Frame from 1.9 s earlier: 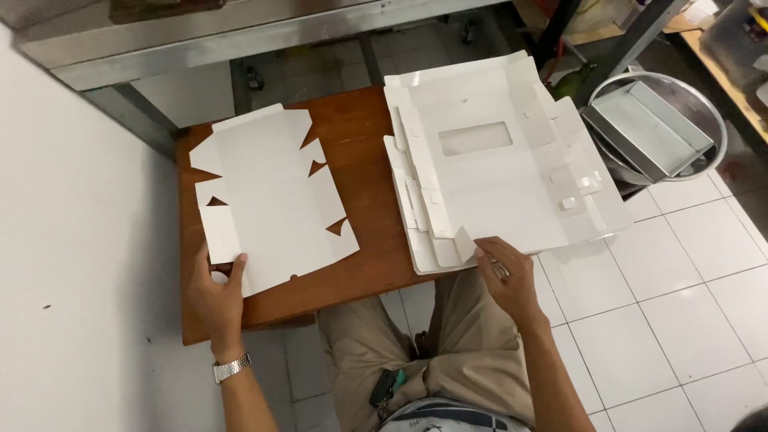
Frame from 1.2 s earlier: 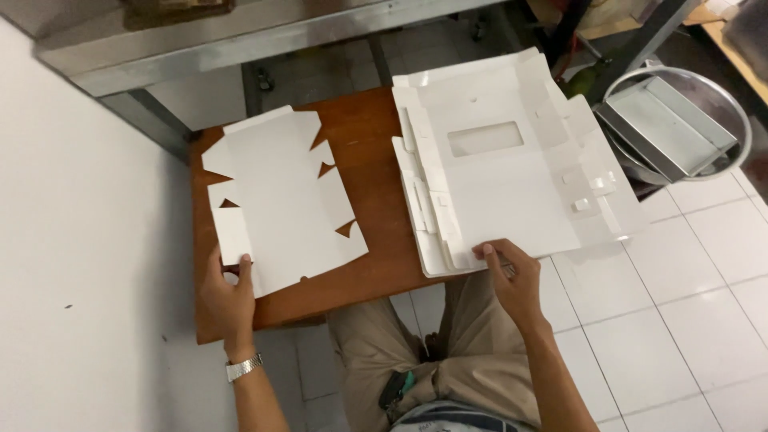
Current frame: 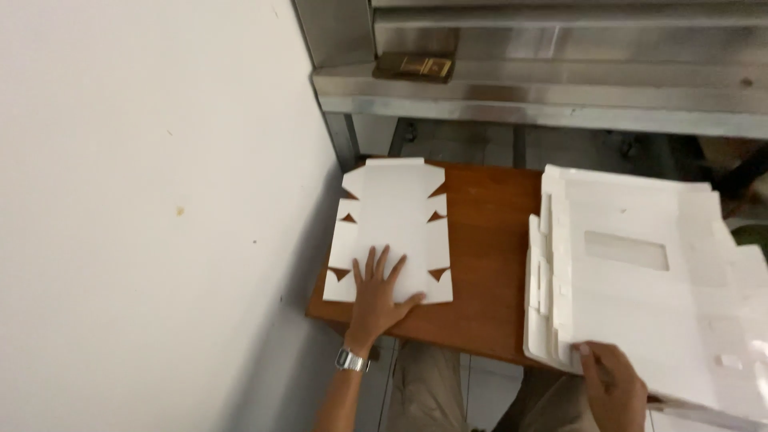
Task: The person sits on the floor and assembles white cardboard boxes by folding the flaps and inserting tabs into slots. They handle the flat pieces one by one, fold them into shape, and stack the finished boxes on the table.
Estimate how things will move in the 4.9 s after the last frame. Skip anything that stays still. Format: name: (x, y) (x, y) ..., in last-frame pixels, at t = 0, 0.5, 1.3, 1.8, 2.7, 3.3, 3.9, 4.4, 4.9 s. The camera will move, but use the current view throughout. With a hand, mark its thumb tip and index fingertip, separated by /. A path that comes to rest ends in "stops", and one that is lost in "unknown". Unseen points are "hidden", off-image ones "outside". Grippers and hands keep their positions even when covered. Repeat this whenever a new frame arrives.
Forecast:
white box blank with window: (630, 282) (643, 288) (685, 292) (660, 286) (656, 289) (745, 272) (657, 299) outside (654, 308)
left hand: (426, 296)/(405, 254) (482, 313)/(492, 302) (566, 345)/(587, 324) (561, 350)/(573, 328) (591, 333)/(585, 298) (584, 299)/(585, 276) (617, 281)/(591, 257) (677, 363)/(698, 346) (622, 292)/(649, 289)
right hand: (585, 351)/(579, 348) (541, 359)/(555, 331) (612, 336)/(613, 334) (625, 340)/(612, 331) (681, 330)/(650, 321) outside (762, 387)/outside outside (667, 400)/(662, 364)

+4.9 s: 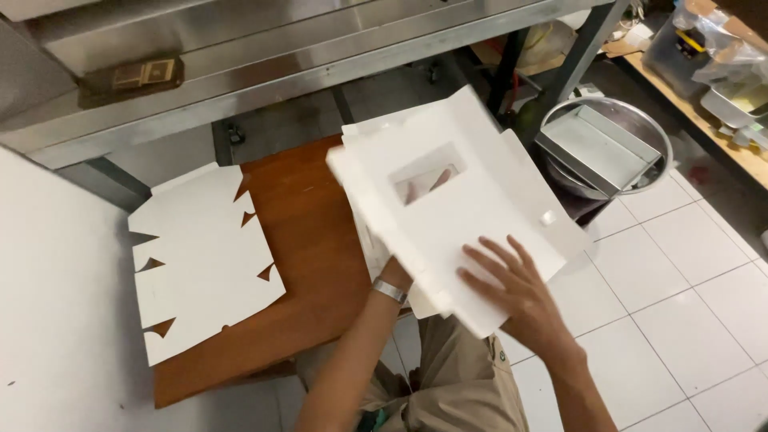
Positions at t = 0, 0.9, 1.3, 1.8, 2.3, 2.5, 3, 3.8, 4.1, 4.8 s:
white box blank with triangular notches: (203, 258) (196, 266) (344, 228) (497, 236) (493, 238) (514, 227) (627, 171) (590, 161) stops
white box blank with window: (450, 216) (446, 229) (432, 211) (432, 211) (432, 211) (432, 211) (438, 229) (258, 249) (237, 272) (200, 295)
left hand: (435, 209)/(453, 196) (250, 305)/(246, 299) (391, 340)/(417, 327) (472, 326)/(500, 318) (493, 347)/(505, 332) (464, 335)/(459, 286) (413, 319)/(428, 312) (153, 291)/(163, 290) (219, 368)/(228, 354) (143, 382)/(145, 376)
right hand: (485, 285)/(464, 264) (483, 305)/(454, 282) (507, 232)/(439, 208) (607, 326)/(575, 269) (550, 246)/(569, 232) (562, 246)/(581, 254) (658, 205)/(673, 197) (598, 244)/(599, 236) unknown

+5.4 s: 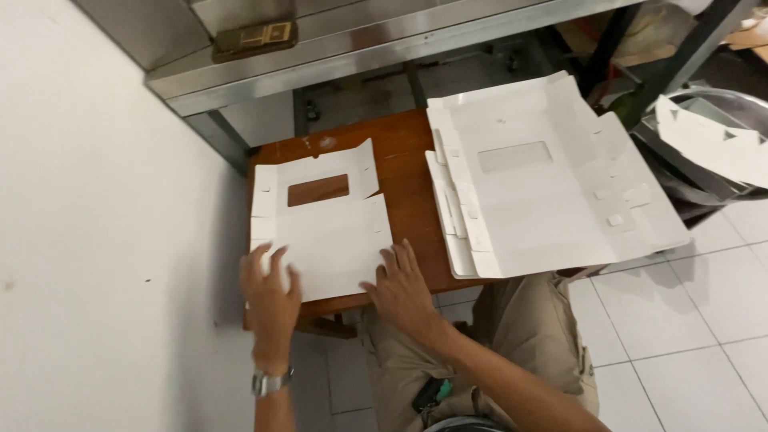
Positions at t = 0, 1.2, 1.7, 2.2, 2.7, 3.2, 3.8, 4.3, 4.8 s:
white box blank with window: (526, 192) (526, 192) (526, 192) (532, 189) (524, 181) (498, 210) (481, 207) (476, 202) (478, 208)
left hand: (284, 268)/(281, 249) (304, 190)/(277, 172) (328, 206)/(326, 180) (485, 262)/(484, 250) (427, 207)/(470, 197) (443, 226)/(445, 218) (403, 211)/(408, 206) (391, 206)/(398, 202) (393, 223)/(395, 216)
right hand: (354, 286)/(375, 262) (320, 179)/(354, 158) (436, 275)/(444, 248) (525, 239)/(519, 242) (505, 261)/(500, 247) (560, 250)/(583, 226) (556, 251)/(568, 231) (551, 258)/(565, 224) (555, 238)/(561, 228)

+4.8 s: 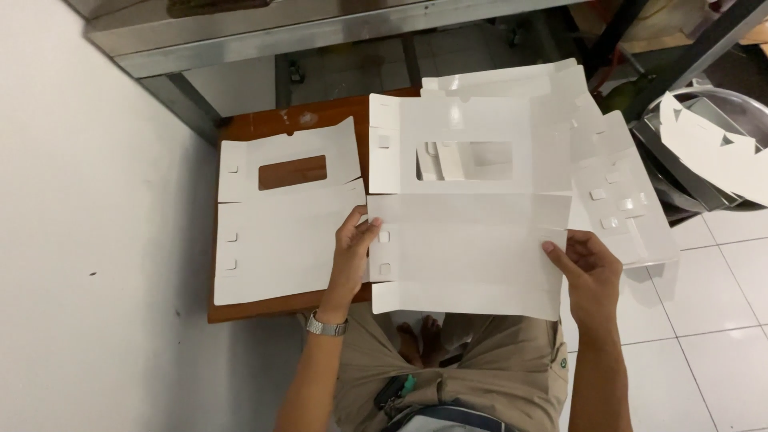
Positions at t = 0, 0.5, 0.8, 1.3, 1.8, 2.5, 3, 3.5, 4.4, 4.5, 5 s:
white box blank with window: (468, 206) (426, 199) (384, 181) (398, 195) (419, 230) (291, 207) (295, 205) (289, 209) stops
white box blank with window: hidden (510, 188) (510, 188) (510, 188) (510, 188) (510, 188) (510, 188) (528, 178) (523, 174) (524, 171) (593, 125)
left hand: (376, 220)/(378, 212) (334, 187)/(328, 169) (287, 182)/(271, 162) (298, 187)/(285, 164) (314, 214)/(322, 198) (217, 190)/(198, 164) (266, 200)/(244, 178) (354, 213)/(356, 194) (473, 257)/(468, 235) (476, 259)/(470, 235) (501, 235)/(493, 223)
right hand: (547, 247)/(554, 237) (511, 219)/(503, 212) (500, 240)/(492, 226) (509, 245)/(501, 214) (480, 211)/(477, 201) (359, 251)/(352, 229) (345, 272)/(334, 242) (457, 275)/(475, 234) (545, 222)/(535, 222) (554, 214)/(541, 216) (657, 169)/(632, 171)

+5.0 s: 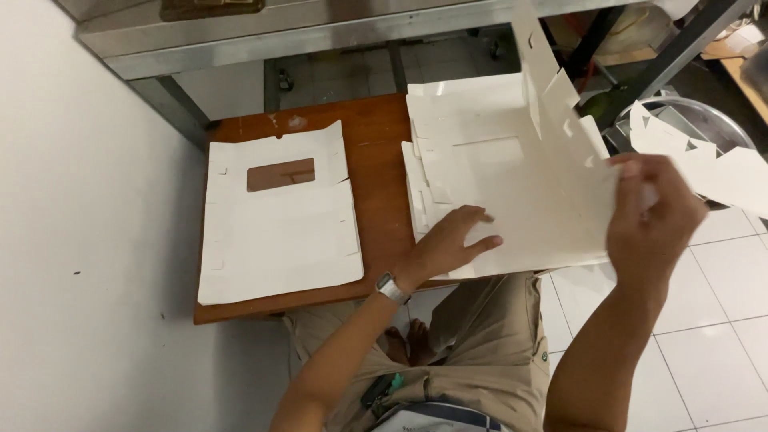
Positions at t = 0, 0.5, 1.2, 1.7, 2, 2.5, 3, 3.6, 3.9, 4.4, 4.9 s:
white box blank with window: (570, 132) (512, 183) (497, 193) (454, 204) (437, 209) (391, 193) (259, 205) (267, 218) (272, 214) (280, 213) (286, 214)
left hand: (489, 237)/(481, 227) (451, 193)/(474, 178) (409, 179)/(442, 164) (363, 184)/(382, 176) (340, 185)/(365, 167) (330, 243)/(321, 211) (209, 231)/(180, 216) (205, 256)/(190, 236) (233, 256)/(223, 230) (244, 257)/(233, 231) (377, 252)/(380, 232)
right hand: (629, 172)/(607, 175) (542, 266)/(529, 240) (537, 277)/(487, 261) (544, 247)/(549, 213) (531, 239)/(536, 235) (492, 227)/(494, 227) (352, 229)/(363, 204) (344, 262)/(348, 254) (310, 289)/(321, 244) (312, 279)/(324, 237) (442, 263)/(457, 240)

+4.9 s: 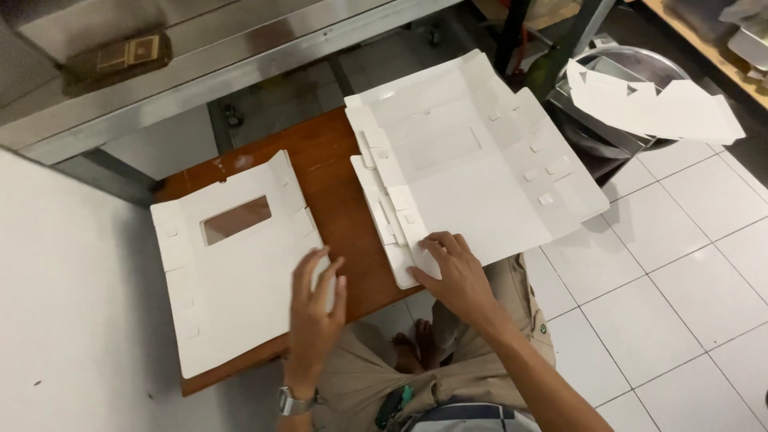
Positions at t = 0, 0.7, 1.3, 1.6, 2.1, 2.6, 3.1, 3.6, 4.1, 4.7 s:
white box blank with window: (456, 180) (466, 173) (445, 191) (423, 213) (267, 242) (226, 263) (234, 265) (246, 259) stops
white box blank with window: hidden hidden hidden hidden (434, 172) (434, 172) (434, 172) (453, 163) (461, 133) (431, 206)
left hand: (341, 278)/(339, 257) (391, 214)/(410, 198) (385, 226)/(377, 204) (347, 226)/(349, 203) (180, 276)/(173, 254) (148, 332)/(160, 323) (171, 335)/(161, 327) (240, 316)/(242, 306) (430, 248)/(433, 232) (380, 243)/(375, 220)
right hand: (412, 269)/(423, 242) (443, 263)/(436, 242) (521, 225)/(532, 206) (513, 223)/(515, 223) (358, 230)/(362, 215) (298, 266)/(300, 237) (316, 286)/(318, 262) (424, 264)/(431, 235) (524, 195)/(513, 205) (481, 245)/(480, 222)

